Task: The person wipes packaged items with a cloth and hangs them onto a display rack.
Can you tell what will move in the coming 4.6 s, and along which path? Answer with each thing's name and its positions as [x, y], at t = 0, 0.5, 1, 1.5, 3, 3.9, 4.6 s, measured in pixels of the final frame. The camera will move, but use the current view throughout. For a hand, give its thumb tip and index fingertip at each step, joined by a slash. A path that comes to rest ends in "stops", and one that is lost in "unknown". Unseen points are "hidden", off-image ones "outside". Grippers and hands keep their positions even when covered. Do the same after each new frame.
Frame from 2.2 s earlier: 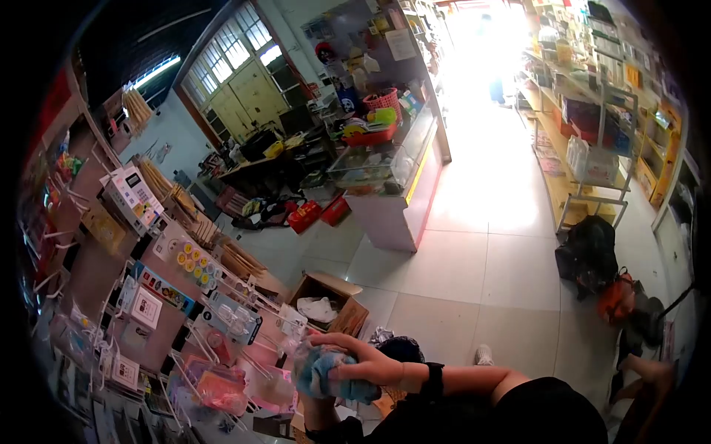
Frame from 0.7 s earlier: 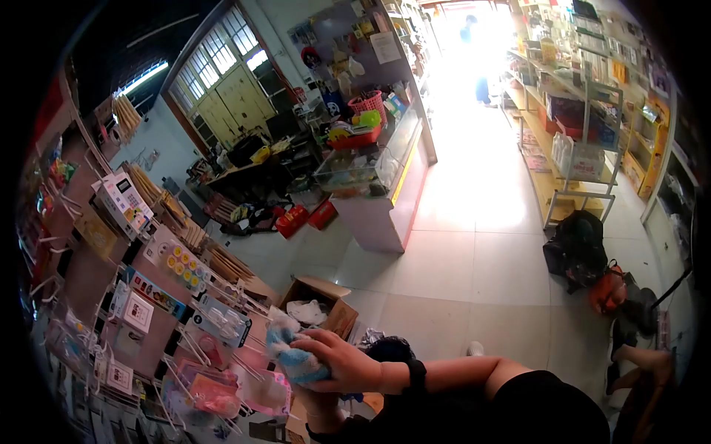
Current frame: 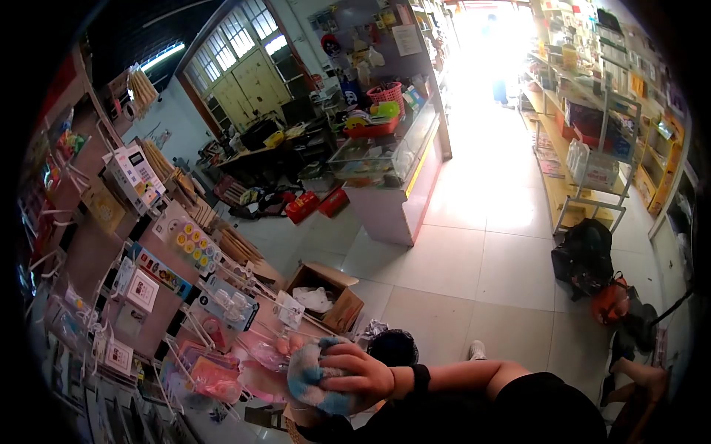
blue and white cloth: [317, 377] [324, 369] [326, 352] [395, 339] [442, 332] hidden [463, 321]
clear packet with pink item: [267, 355] [272, 373] [272, 376] [272, 378] [269, 379] [256, 377] [256, 377]
left hand: [277, 352]/[285, 352] [251, 375]/[284, 364] [303, 348]/[334, 341] [248, 380]/[258, 373] [256, 397]/[264, 396] [341, 411]/[336, 393] [384, 399]/[365, 351]
right hand: [333, 410]/[323, 382] [336, 406]/[331, 373] [330, 371]/[325, 334] [390, 339]/[390, 323] [437, 334]/[438, 319] [459, 325]/[463, 310] [459, 320]/[464, 307]

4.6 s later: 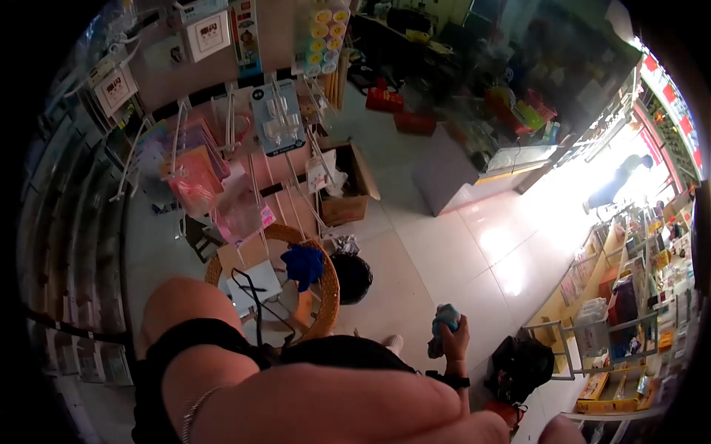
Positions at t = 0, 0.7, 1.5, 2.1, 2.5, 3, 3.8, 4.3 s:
blue and white cloth: [443, 327] [444, 319] [448, 319] [453, 325] [450, 325] [441, 324] [427, 311] [424, 309]
left hand: [458, 406]/[526, 368] outside/[556, 418] [323, 204]/[309, 195] [310, 177]/[304, 171] [313, 175]/[311, 178] [320, 222]/[311, 224] [288, 275]/[289, 273] [263, 275]/[254, 274]
right hand: [443, 323]/[454, 318] [441, 319]/[451, 312] [447, 314]/[456, 308] [454, 320]/[463, 315] [449, 319]/[459, 313] [440, 317]/[451, 310] [426, 305]/[435, 297] [422, 304]/[432, 296]

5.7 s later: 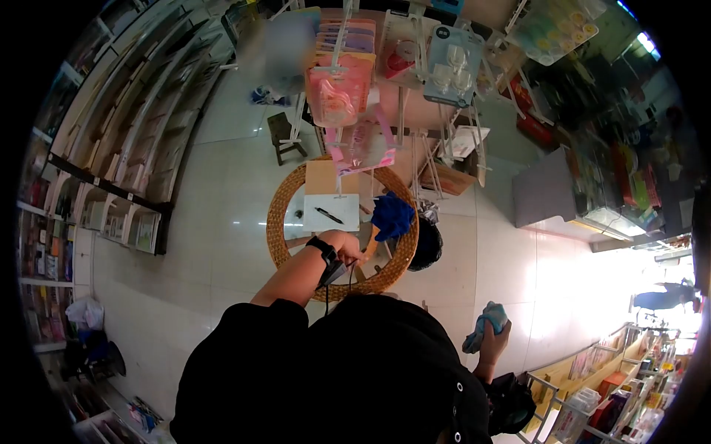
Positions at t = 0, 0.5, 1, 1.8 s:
left hand: [363, 257]/[347, 261] [338, 179]/[340, 191] [343, 184]/[345, 195] [415, 218]/[410, 230]
right hand: [489, 320]/[499, 315] [489, 328]/[499, 323] [486, 331]/[498, 326] [486, 334]/[499, 328]

